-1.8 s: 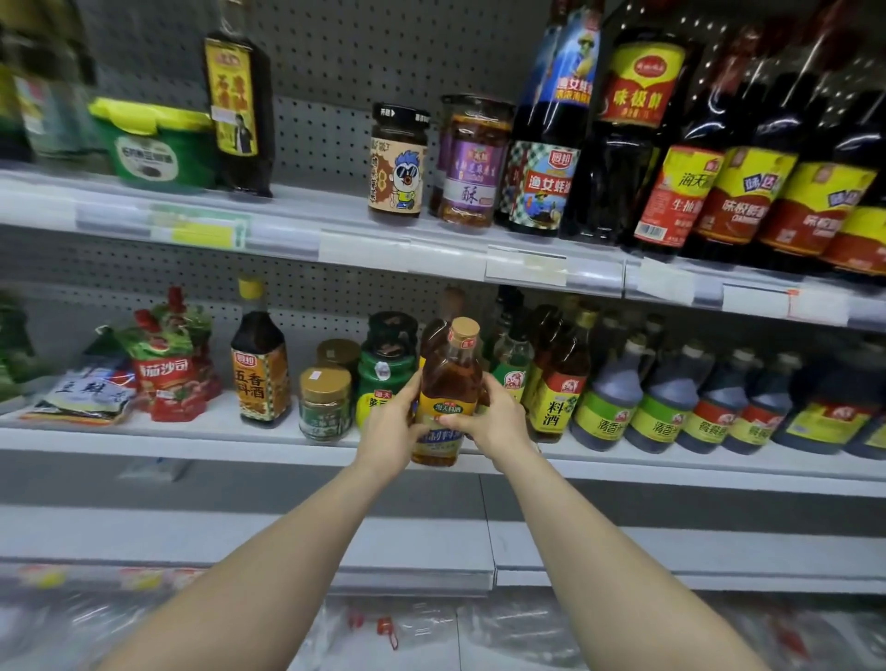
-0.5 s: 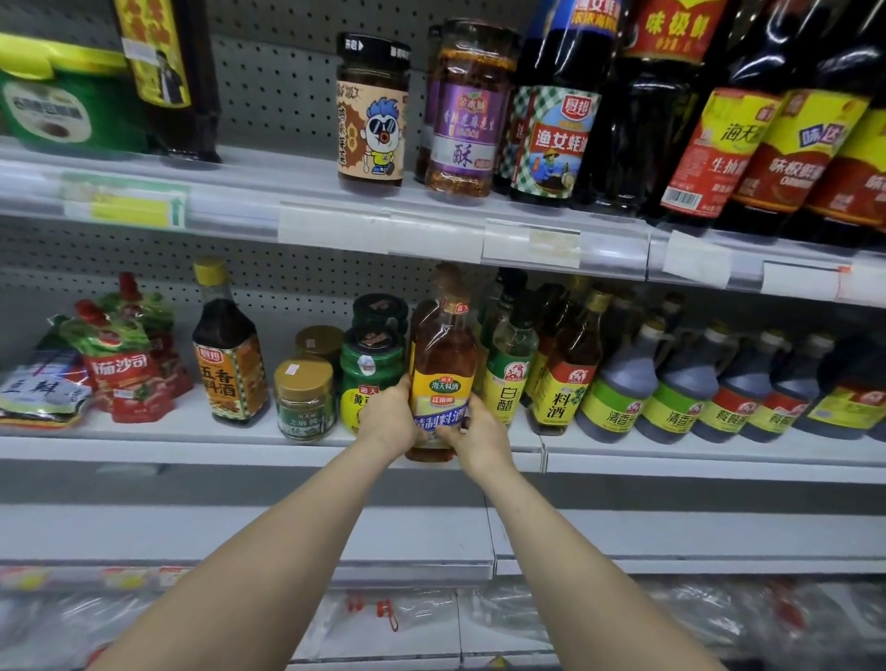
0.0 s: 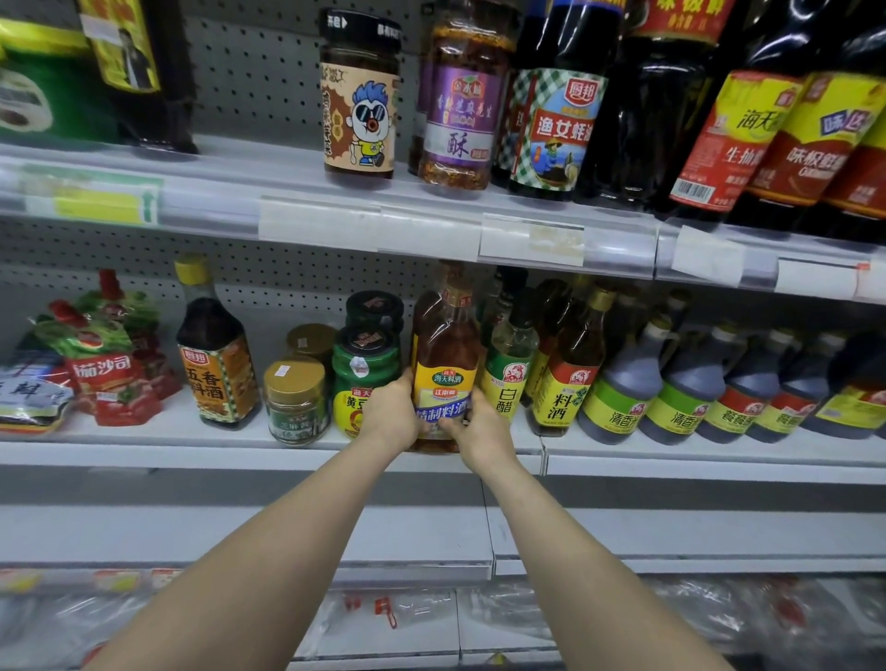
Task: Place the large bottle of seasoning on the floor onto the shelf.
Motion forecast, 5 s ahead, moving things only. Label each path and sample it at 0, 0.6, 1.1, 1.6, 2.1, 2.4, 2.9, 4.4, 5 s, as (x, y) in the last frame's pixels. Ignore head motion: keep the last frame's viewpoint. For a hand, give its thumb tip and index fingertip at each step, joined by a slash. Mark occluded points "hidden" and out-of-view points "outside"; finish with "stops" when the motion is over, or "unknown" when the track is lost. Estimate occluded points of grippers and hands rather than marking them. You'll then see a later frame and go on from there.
left hand: (432, 424)/(417, 379) (421, 410)/(415, 379) (435, 442)/(412, 401) (499, 521)/(484, 504) (611, 649)/(586, 621) outside outside outside outside
right hand: (438, 419)/(455, 390) (442, 409)/(454, 387) (459, 448)/(462, 408) (521, 514)/(509, 479) (627, 646)/(600, 600) outside outside outside outside

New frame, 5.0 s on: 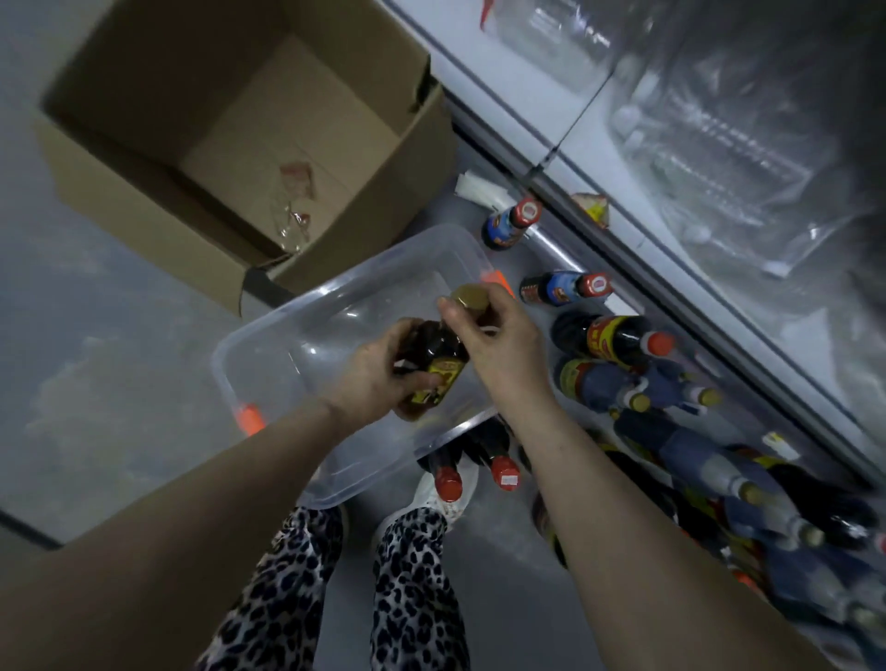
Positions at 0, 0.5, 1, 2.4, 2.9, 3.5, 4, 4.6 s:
slim sesame oil bottle with gold cap and price sticker: (438, 357) (460, 349) hidden hidden hidden hidden hidden hidden
left hand: (437, 378)/(430, 329) (458, 342)/(469, 244) unknown
right hand: (440, 302)/(452, 303) (497, 298)/(503, 213) unknown

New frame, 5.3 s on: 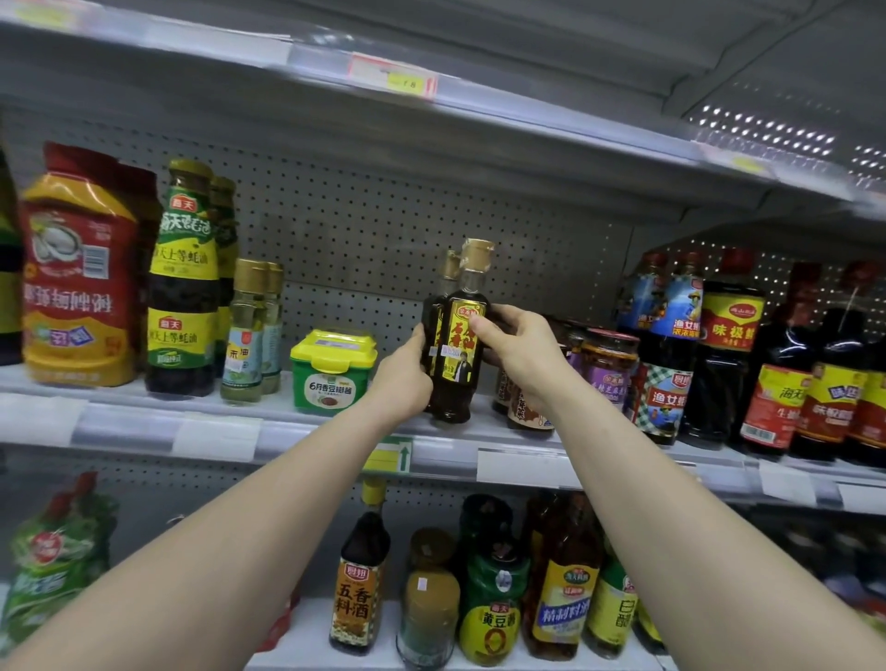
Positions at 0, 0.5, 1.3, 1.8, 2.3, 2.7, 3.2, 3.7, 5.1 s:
left hand: (421, 375)/(424, 319) (425, 339)/(431, 322) (434, 336)/(453, 344) (430, 338)/(436, 333) (496, 366)/(495, 349) (694, 512)/(683, 492) outside outside outside
right hand: (471, 317)/(473, 305) (463, 324)/(465, 312) (474, 334)/(452, 338) (477, 340)/(461, 348) (529, 383)/(524, 357) (740, 528)/(708, 485) outside outside outside

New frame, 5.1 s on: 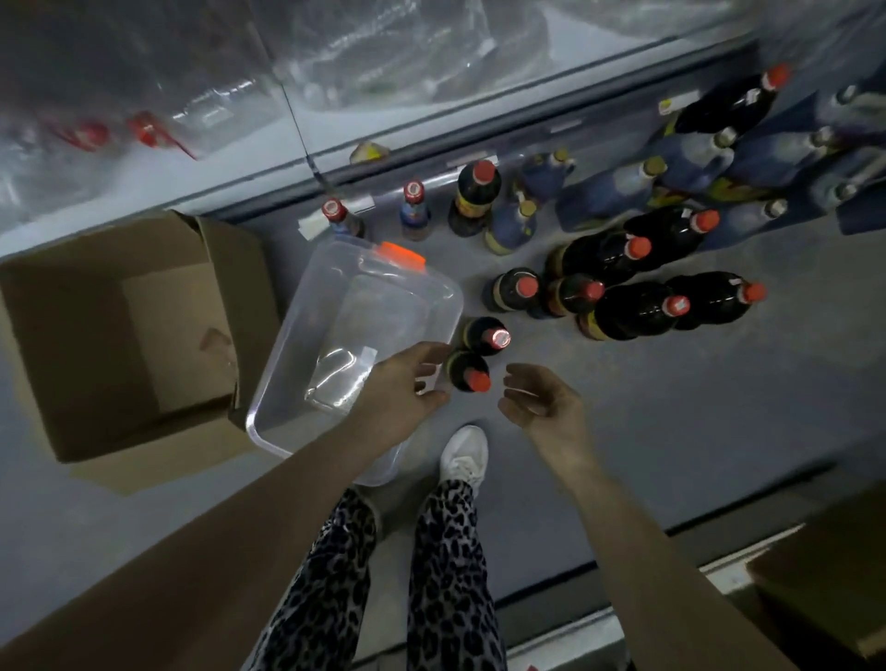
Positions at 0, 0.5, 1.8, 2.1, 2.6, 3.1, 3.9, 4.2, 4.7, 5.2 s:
large soy sauce bottle with red cap and yellow-red label: (468, 372) (468, 372) (408, 252) hidden hidden hidden hidden hidden hidden hidden
left hand: (446, 395)/(451, 349) (450, 400)/(460, 367) (404, 371)/(397, 173) unknown
right hand: (504, 409)/(507, 375) (480, 408)/(493, 380) outside unknown

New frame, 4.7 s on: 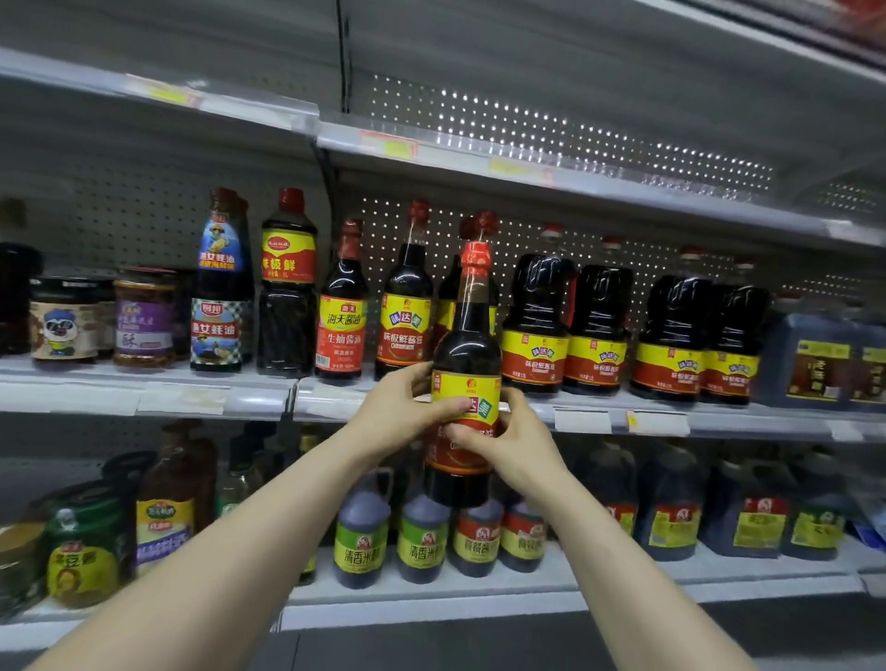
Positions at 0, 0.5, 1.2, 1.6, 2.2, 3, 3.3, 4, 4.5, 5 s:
large soy sauce bottle with red cap and yellow-red label: (465, 390) (505, 308) (495, 309) (480, 307) (474, 308) (470, 307) (470, 307) hidden hidden hidden
left hand: (471, 401)/(457, 370) (513, 328)/(495, 315) (501, 322)/(487, 313) (483, 322)/(467, 312) (475, 329)/(461, 317) (373, 378)/(376, 355) (316, 412)/(319, 384) outside/(269, 632) outside outside
right hand: (443, 427)/(479, 390) (485, 341)/(506, 312) (479, 339)/(496, 314) (467, 337)/(480, 317) (463, 338)/(475, 323) (418, 384)/(442, 336) (364, 418)/(390, 364) outside/(345, 606) outside outside

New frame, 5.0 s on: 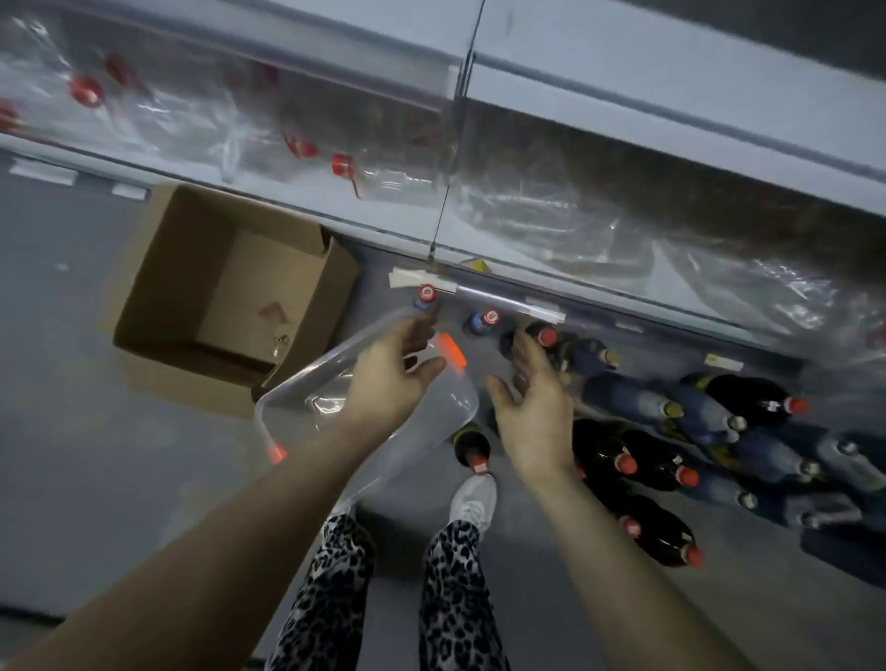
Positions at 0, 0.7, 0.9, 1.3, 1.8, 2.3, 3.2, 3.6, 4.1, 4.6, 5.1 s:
oyster sauce bottle with red cap and blue neck label: (425, 299) (425, 299) (427, 299) (432, 299) (444, 280) (426, 246) hidden hidden hidden hidden hidden
oyster sauce bottle with red cap and blue neck label: (482, 322) (482, 322) (478, 323) (481, 318) (505, 295) (514, 260) hidden hidden hidden hidden hidden
left hand: (439, 363)/(431, 320) (433, 319)/(414, 285) (434, 303)/(425, 282) (437, 298)/(434, 280) (448, 272)/(438, 255) (442, 197)/(442, 172) unknown
right hand: (492, 378)/(516, 329) (472, 342)/(502, 328) (475, 326)/(491, 320) (475, 318)/(494, 307) (499, 294)/(515, 282) (520, 225)/(533, 197) unknown

